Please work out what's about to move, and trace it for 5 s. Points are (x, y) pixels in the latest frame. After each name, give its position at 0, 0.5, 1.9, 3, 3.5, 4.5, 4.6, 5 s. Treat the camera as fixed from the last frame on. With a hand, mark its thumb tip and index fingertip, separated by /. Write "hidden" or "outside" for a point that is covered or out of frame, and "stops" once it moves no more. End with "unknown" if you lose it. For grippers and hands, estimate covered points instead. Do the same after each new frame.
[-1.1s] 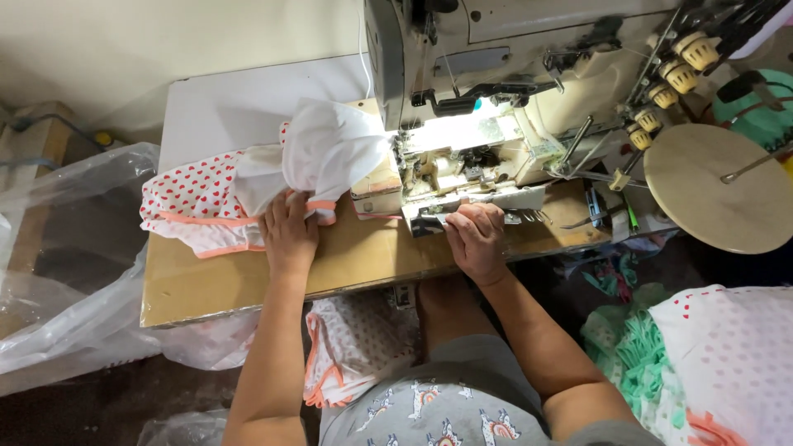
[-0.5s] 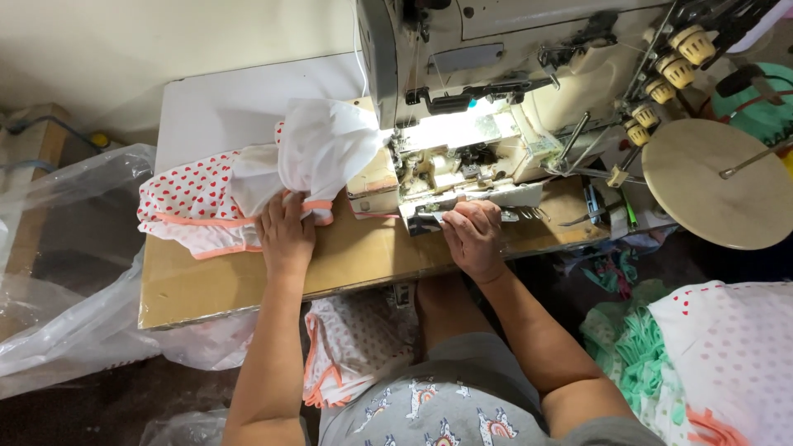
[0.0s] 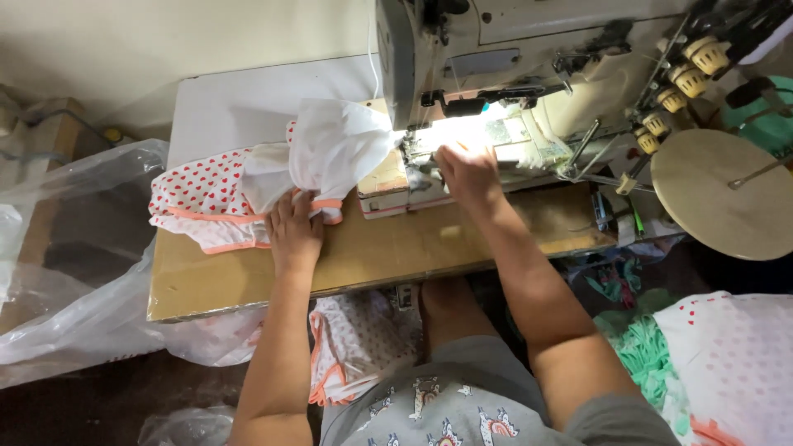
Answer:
white heart-print underwear with orange trim: (363, 344) (348, 337) (382, 240) (395, 235) (386, 236) (388, 222) (387, 221) (379, 222)
left hand: (320, 216)/(309, 196) (324, 319)/(331, 307) (375, 178)/(375, 141) (390, 174)/(403, 172) (409, 192)/(405, 171) (340, 236)/(351, 231) (335, 224)/(348, 218) (330, 184)/(341, 182)
right hand: (440, 160)/(443, 167) (412, 302)/(407, 296) (399, 180)/(396, 163) (428, 194)/(419, 192) (418, 202)/(412, 213) (418, 192)/(418, 205) stops

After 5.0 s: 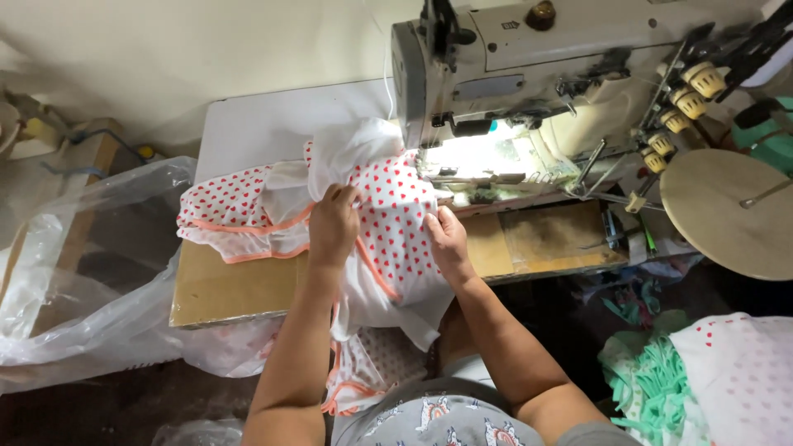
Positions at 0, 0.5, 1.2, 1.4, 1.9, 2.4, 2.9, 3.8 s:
white heart-print underwear with orange trim: (392, 242) (385, 236) (379, 231) (380, 228) (383, 220) (384, 220) (385, 215) (383, 202)
left hand: (345, 204)/(356, 201) (369, 270)/(370, 263) (364, 277)/(373, 271) (371, 281)/(387, 269) (363, 285)/(367, 292) (359, 290)/(361, 296) (351, 286)/(359, 291) (393, 202)/(400, 186)

